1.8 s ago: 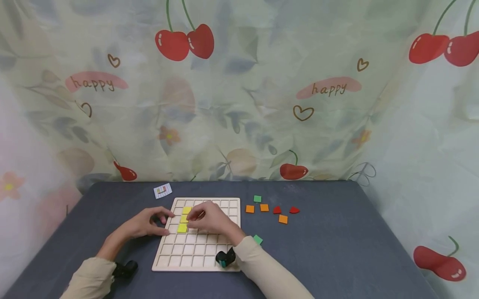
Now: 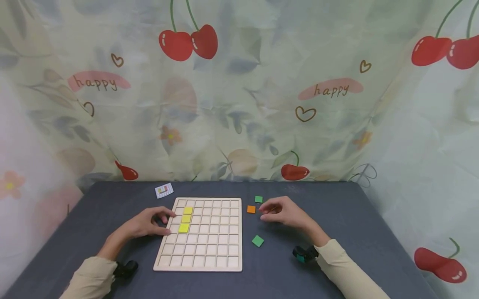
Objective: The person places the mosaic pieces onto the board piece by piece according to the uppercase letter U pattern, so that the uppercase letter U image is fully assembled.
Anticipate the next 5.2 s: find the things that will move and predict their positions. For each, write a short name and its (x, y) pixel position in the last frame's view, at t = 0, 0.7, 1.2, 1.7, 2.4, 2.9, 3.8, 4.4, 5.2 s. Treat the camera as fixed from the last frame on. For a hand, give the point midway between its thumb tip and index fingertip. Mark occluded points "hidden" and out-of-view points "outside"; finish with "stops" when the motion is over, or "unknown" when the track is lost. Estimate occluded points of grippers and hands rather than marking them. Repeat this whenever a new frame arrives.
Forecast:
red quarter-circle tile: (278, 211) (278, 211) (278, 211) (278, 211) (277, 210) (278, 209) (281, 208) (272, 211) (259, 217)
right hand: (260, 212) (279, 206) (277, 205) (275, 206) (274, 208) (275, 206) (278, 207) (270, 208) (255, 210)

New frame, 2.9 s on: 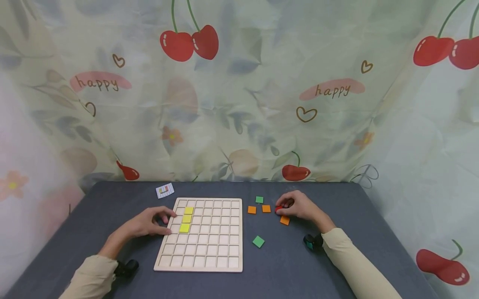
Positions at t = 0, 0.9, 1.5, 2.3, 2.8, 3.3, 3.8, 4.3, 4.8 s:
red quarter-circle tile: (278, 209) (282, 208) (272, 212) (259, 217) (242, 219) (225, 223) (208, 227) (195, 231) (185, 234)
right hand: (276, 207) (279, 207) (271, 208) (256, 210) (241, 214) (225, 218) (209, 222) (195, 225) (187, 227)

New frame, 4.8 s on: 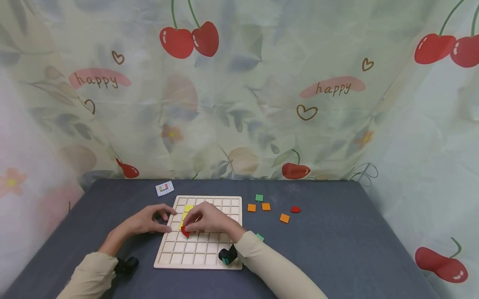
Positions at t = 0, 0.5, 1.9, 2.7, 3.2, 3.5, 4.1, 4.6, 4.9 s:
right hand: (187, 224) (183, 227) (189, 223) (218, 215) (237, 213) (248, 214) (256, 224) (256, 229) (255, 232)

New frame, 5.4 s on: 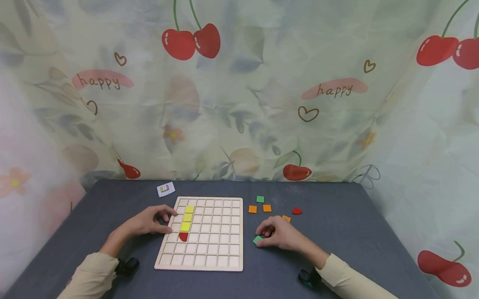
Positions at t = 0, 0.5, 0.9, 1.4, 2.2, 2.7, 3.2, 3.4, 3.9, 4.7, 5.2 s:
green square tile: (257, 240) (258, 240) (259, 240) (260, 242) (256, 231) (247, 226) (235, 226) (231, 225) (218, 229) (203, 233) (194, 234)
right hand: (256, 236) (256, 236) (258, 237) (259, 236) (256, 224) (246, 220) (234, 219) (231, 219) (219, 222) (205, 226) (196, 227)

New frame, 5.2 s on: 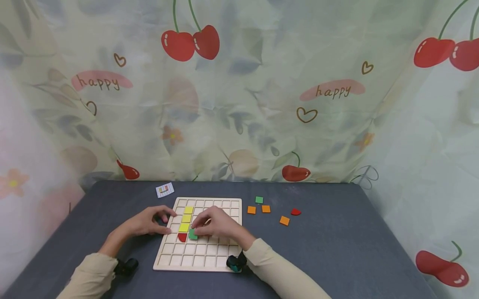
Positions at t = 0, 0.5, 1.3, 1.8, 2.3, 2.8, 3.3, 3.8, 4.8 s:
right hand: (195, 227) (193, 231) (194, 233) (199, 229) (217, 221) (240, 211) (253, 202) (257, 196) (256, 198)

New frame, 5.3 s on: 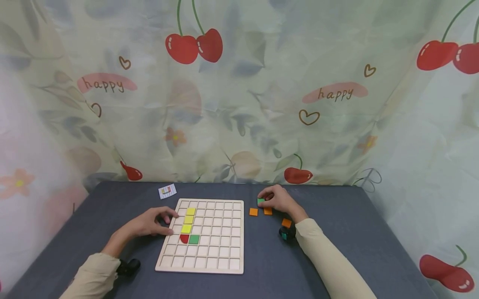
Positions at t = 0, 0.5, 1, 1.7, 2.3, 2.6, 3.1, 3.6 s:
green square tile: (260, 201) (261, 200) (260, 202) (260, 212) (252, 221) (243, 228) (231, 234) (218, 240)
right hand: (258, 199) (258, 197) (258, 200) (256, 208) (251, 217) (243, 223) (231, 230) (219, 234)

